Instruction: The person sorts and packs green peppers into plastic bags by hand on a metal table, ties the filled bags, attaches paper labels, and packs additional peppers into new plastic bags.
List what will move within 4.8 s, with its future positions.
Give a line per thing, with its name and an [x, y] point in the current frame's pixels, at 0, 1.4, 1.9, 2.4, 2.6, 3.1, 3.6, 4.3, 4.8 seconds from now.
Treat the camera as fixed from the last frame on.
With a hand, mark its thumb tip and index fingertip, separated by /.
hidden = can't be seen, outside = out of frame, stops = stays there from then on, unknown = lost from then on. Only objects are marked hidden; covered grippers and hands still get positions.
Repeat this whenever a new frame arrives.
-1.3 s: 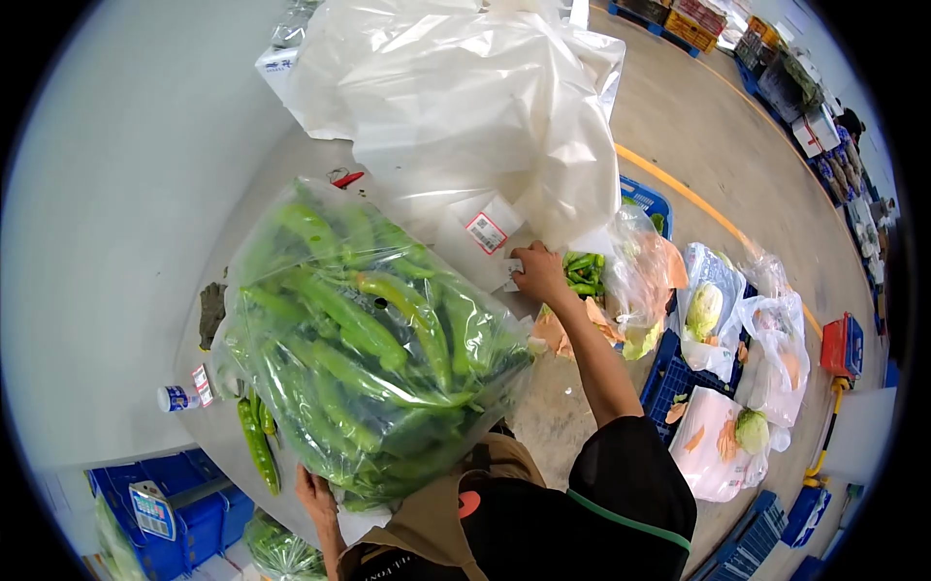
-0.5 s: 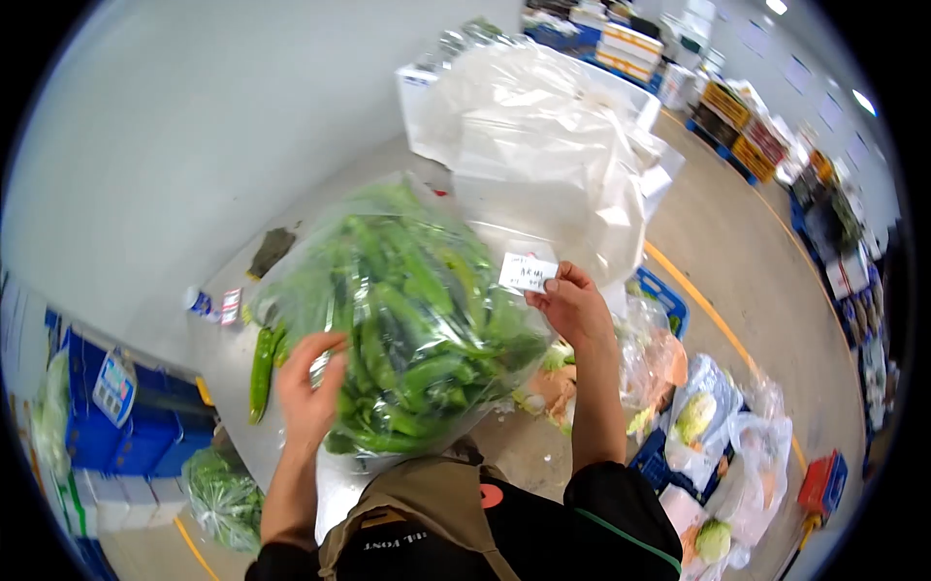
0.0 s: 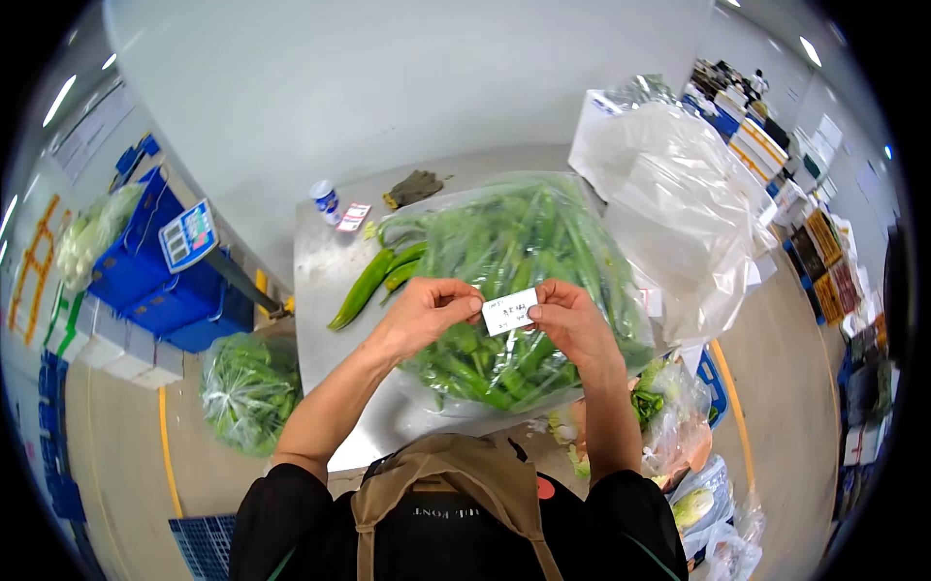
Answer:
white paper label: [511, 311] [234, 335] [235, 336] [236, 339] [236, 341] [230, 345] [225, 349] [258, 349] [249, 351]
light blue label backing paper: hidden hidden hidden hidden hidden hidden [251, 363] [269, 421] [272, 433]
left hand: [478, 304]/[483, 305] [220, 340]/[227, 341] [222, 341]/[229, 342] [224, 342]/[229, 349] [227, 342]/[230, 350] [230, 344]/[229, 352] [244, 363]/[240, 371] [264, 421]/[266, 423] [267, 438]/[271, 439]
right hand: [533, 308]/[536, 301] [247, 323]/[250, 317] [247, 326]/[251, 319] [249, 329]/[253, 324] [248, 333]/[251, 327] [234, 344]/[224, 337] [237, 344]/[225, 339] [263, 344]/[265, 338] [228, 326]/[235, 313]

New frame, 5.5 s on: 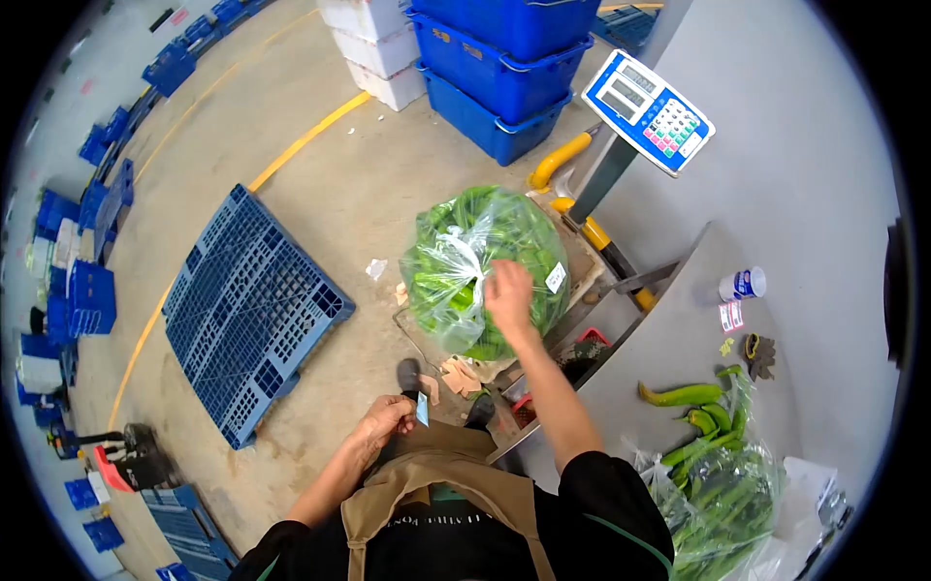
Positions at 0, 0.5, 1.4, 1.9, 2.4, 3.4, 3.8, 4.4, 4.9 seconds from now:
white paper label: [556, 277] [549, 276] hidden hidden hidden [201, 195] hidden hidden hidden
light blue label backing paper: [422, 408] [297, 349] [241, 331] [211, 316] hidden hidden [254, 416] [341, 516] hidden
tied bag of green peppers: [484, 272] [474, 271] [447, 256] [329, 198] [288, 156] [197, 226] hidden hidden hidden
left hand: [413, 406]/[414, 410] [290, 347]/[293, 353] [239, 333]/[238, 341] [204, 310]/[212, 314] [205, 241]/[206, 244] [237, 304]/[247, 296] [256, 420]/[257, 423] [345, 499]/[356, 501] [451, 533]/[462, 527]
right hand: [497, 277]/[502, 258] [486, 277]/[487, 273] [478, 285]/[480, 284] [326, 209]/[332, 209] [278, 147]/[282, 148] [220, 247]/[218, 250] [246, 404]/[245, 427] [338, 517]/[347, 517] outside

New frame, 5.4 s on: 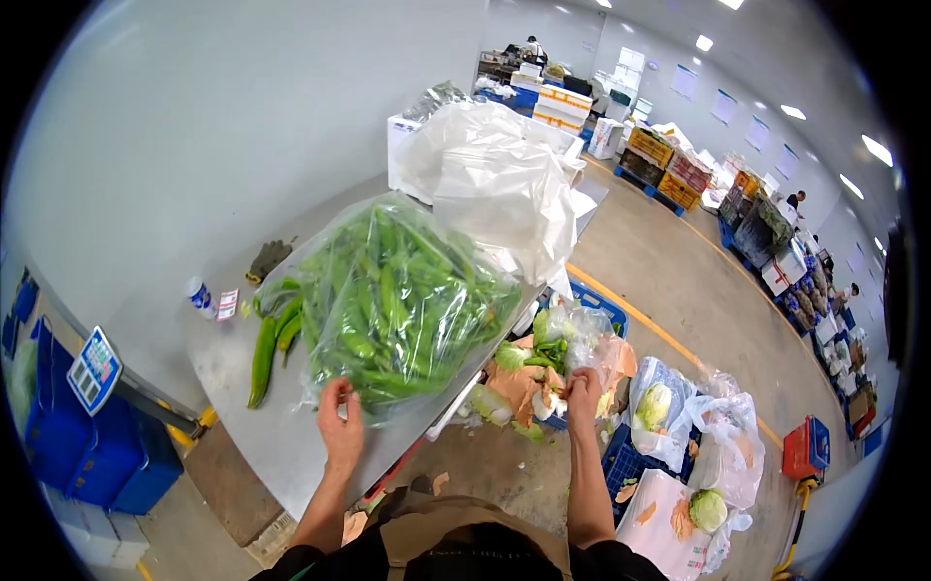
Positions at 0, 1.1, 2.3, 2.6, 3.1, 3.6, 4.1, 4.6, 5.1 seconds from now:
large clear plastic bag: [403, 305] [407, 300] [401, 314] [398, 314] [397, 309] [405, 309] [400, 304] [396, 276] [404, 208]
heap of green peppers: [403, 305] [401, 312] [398, 326] [395, 326] [394, 326] [401, 330] [393, 328] [390, 304] [386, 262]
backing strip with red-bordered label: [502, 261] [503, 252] [525, 116] [528, 124] [530, 136] stops
left hand: [352, 398]/[345, 382] [422, 187]/[417, 182] [409, 200]/[396, 192] [402, 200]/[396, 198] [405, 191]/[403, 191] [421, 206]/[418, 206] [434, 207]/[424, 205] [420, 142]/[417, 142] [375, 72]/[369, 75]
right hand: [574, 381]/[570, 377] [516, 269]/[515, 277] [532, 110]/[532, 117] [545, 108]/[547, 111] [506, 286]/[509, 295] [511, 281]/[508, 283] [504, 286]/[502, 288] [509, 227]/[514, 224] [522, 119]/[514, 114]

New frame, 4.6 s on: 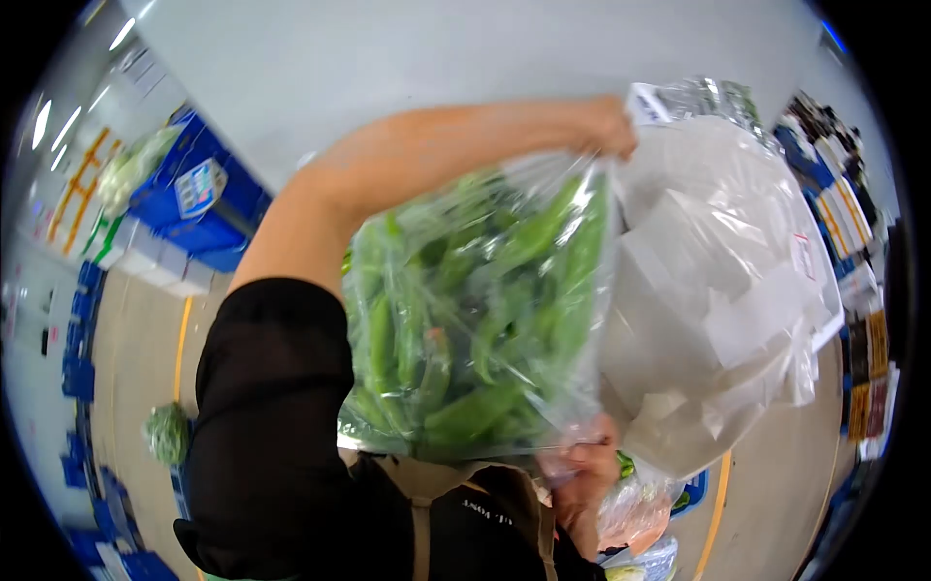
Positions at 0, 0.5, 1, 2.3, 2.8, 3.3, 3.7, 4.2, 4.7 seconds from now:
light blue label backing paper: hidden hidden hidden hidden hidden hidden [456, 365] [368, 333] [315, 311]
large clear plastic bag: [480, 305] [538, 224] [568, 191] hidden hidden hidden [223, 227] [229, 321] [229, 330]
heap of green peppers: [473, 317] [493, 276] [515, 263] [477, 297] stops
left hand: [624, 154]/[625, 150] outside [507, 227]/[498, 226] unknown
right hand: [569, 449]/[588, 446] [797, 299]/[794, 265] unknown

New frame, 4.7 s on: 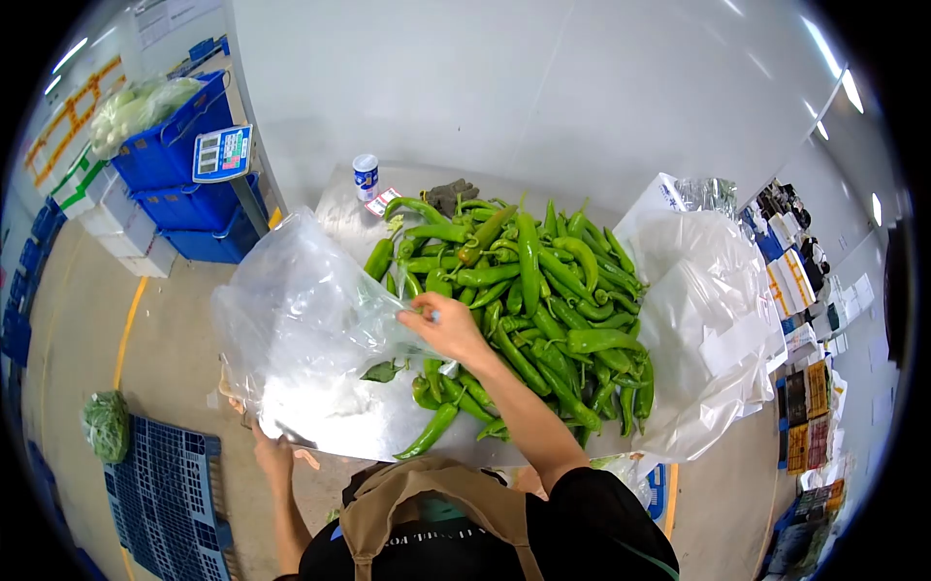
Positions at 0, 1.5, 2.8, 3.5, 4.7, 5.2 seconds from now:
large clear plastic bag: [308, 322] [229, 374] [228, 342] [277, 279] [282, 313] [302, 346]
pair of long green peppers: [528, 259] [527, 244] [289, 194] [544, 148] [351, 349] [356, 323]
left hand: [286, 439]/[256, 416] [155, 326]/[160, 314] [161, 128]/[150, 161] [164, 207]/[180, 210] [168, 302]/[226, 296] [118, 380]/[139, 337]
right hand: [407, 313]/[422, 311] [518, 278]/[544, 240] [259, 237]/[260, 179] [468, 161]/[530, 72] [316, 379]/[301, 322] [381, 388]/[345, 365]

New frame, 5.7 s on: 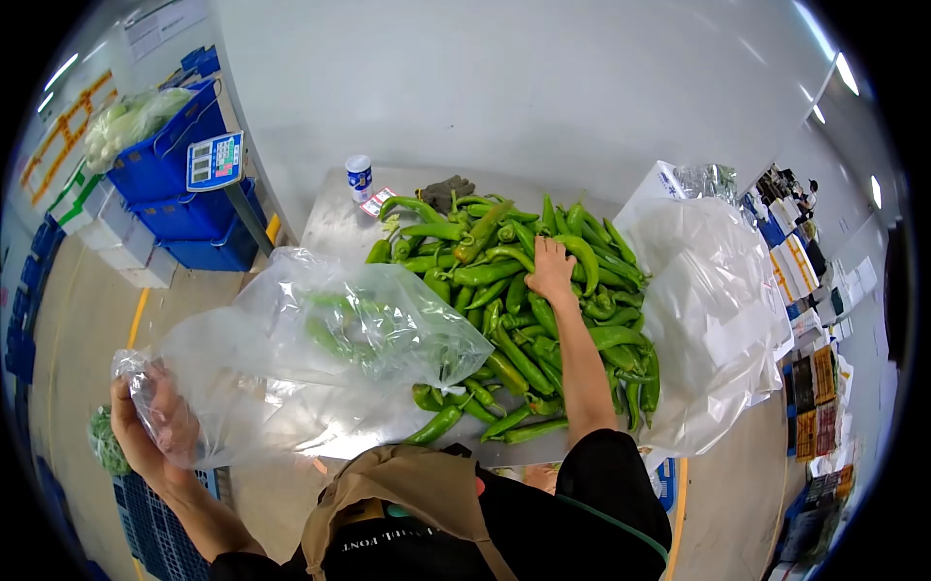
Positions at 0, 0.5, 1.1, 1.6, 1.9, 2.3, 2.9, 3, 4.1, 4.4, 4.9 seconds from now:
large clear plastic bag: [298, 356] [294, 353] [314, 345] [252, 366] [209, 372] [220, 374] [240, 365] [231, 369] [268, 370] [294, 353] [305, 354]
pair of long green peppers: [342, 324] [326, 331] [325, 333] hidden hidden hidden hidden hidden hidden hidden hidden
handful of green peppers: [560, 257] [562, 248] [635, 206] [418, 185] [379, 164] [395, 140] [360, 131] [322, 145] [261, 351] [329, 331] [356, 284]
left hand: [123, 376]/[151, 368] [121, 332]/[147, 313] [161, 261]/[193, 250] [124, 249]/[156, 246] [90, 294]/[113, 308] [91, 276]/[122, 238] [109, 249]/[133, 214] [100, 253]/[128, 217] [98, 383]/[122, 363] [114, 375]/[135, 355] [97, 431]/[109, 446]
right hand: [525, 277]/[541, 236] [548, 264]/[564, 230] [640, 187]/[648, 156] [478, 62]/[376, 9] [411, 30]/outside outside outside [331, 15]/outside [404, 329]/[393, 302] [440, 290]/[433, 280] [488, 230]/[477, 211]

